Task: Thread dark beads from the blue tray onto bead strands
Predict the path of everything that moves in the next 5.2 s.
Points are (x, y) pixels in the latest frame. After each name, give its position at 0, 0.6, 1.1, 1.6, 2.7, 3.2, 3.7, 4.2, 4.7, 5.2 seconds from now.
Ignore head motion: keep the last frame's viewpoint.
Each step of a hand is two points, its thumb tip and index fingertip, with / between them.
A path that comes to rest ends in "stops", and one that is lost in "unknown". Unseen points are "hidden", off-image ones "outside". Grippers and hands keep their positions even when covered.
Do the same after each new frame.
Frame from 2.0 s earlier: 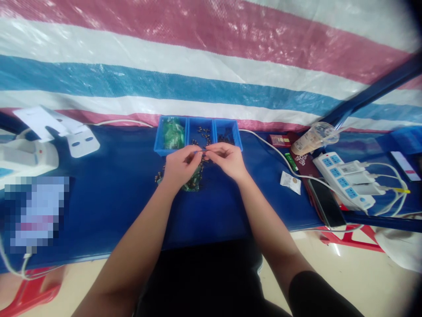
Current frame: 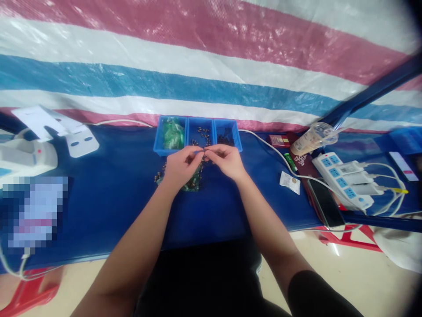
small dark bead strand: (204, 151) (206, 152) (206, 151) (202, 148) (196, 145) (205, 151) stops
left hand: (202, 155)/(202, 151) (204, 156)/(204, 151) (203, 157)/(204, 151) (200, 152)/(201, 147) (193, 149)/(196, 145) (202, 156)/(203, 151) stops
right hand: (205, 153)/(204, 150) (205, 150)/(201, 157) (208, 149)/(207, 141) (221, 139)/(220, 140) (205, 172)/(201, 171) (207, 153)/(207, 149) (204, 157)/(205, 150) stops

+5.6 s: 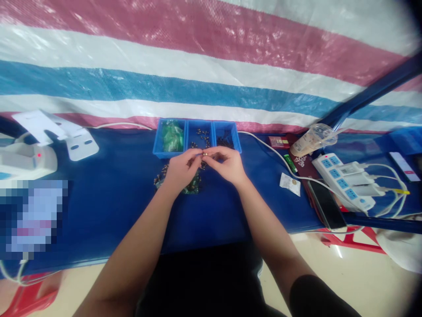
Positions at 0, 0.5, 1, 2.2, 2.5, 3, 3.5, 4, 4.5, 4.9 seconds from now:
small dark bead strand: (203, 154) (203, 153) (202, 154) (204, 155) (195, 147) (193, 147) (203, 154) stops
left hand: (200, 158)/(202, 153) (199, 157)/(202, 154) (199, 156)/(201, 158) (203, 159)/(203, 156) (193, 150)/(192, 148) (193, 151)/(193, 149) (201, 160)/(203, 156) stops
right hand: (203, 158)/(203, 153) (204, 157)/(204, 153) (202, 159)/(202, 152) (204, 152)/(205, 160) (204, 159)/(202, 161) (205, 170)/(204, 170) (206, 153)/(204, 152) stops

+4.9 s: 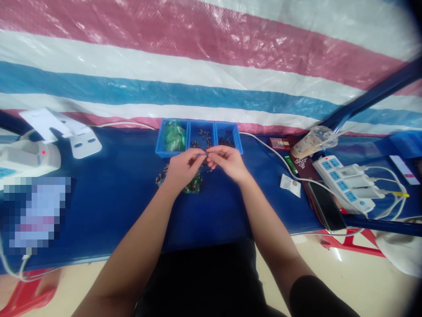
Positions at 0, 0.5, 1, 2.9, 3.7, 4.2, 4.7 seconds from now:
small dark bead strand: (206, 153) (206, 153) (203, 154) (200, 150) (199, 150) (199, 149) (202, 151)
left hand: (203, 158)/(204, 155) (203, 157)/(204, 154) (201, 157)/(204, 154) (198, 153)/(198, 153) stops
right hand: (208, 155)/(206, 152) (207, 157)/(207, 152) (204, 160)/(205, 153) (314, 207)/(325, 201) (315, 196)/(331, 195) (205, 158)/(202, 147) (201, 155)/(201, 149)

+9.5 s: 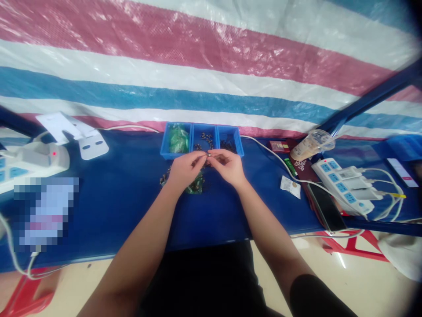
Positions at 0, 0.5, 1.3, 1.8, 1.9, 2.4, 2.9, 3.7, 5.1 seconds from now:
small dark bead strand: (208, 154) (208, 154) (205, 155) (207, 156) (207, 156) (207, 153) (208, 153) (207, 153) (197, 150)
left hand: (205, 158)/(206, 155) (204, 158)/(206, 155) (202, 158)/(207, 157) (207, 161)/(208, 158) (207, 160)/(208, 158) (205, 158)/(206, 154) (204, 157)/(205, 154) (205, 157)/(206, 153) (196, 151)/(195, 152)
right hand: (209, 159)/(208, 153) (209, 158)/(209, 154) (207, 161)/(207, 154) (207, 160)/(207, 155) (207, 160)/(207, 155) (208, 157)/(209, 154) (208, 158)/(208, 152) (209, 156)/(206, 152) (204, 171)/(204, 171)

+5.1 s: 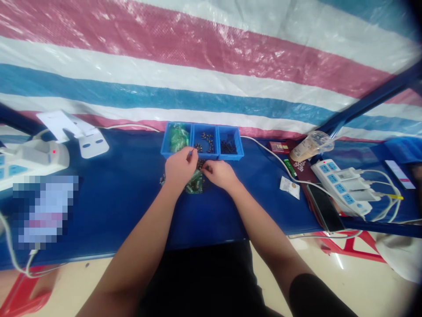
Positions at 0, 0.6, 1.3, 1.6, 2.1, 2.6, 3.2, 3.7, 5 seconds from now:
small dark bead strand: (197, 150) (208, 154) stops
left hand: (196, 151)/(195, 152) (207, 160)/(207, 158) (204, 159)/(208, 153) stops
right hand: (204, 170)/(204, 171) (208, 153)/(209, 157) (207, 156)/(206, 157) (208, 158)/(207, 152) stops

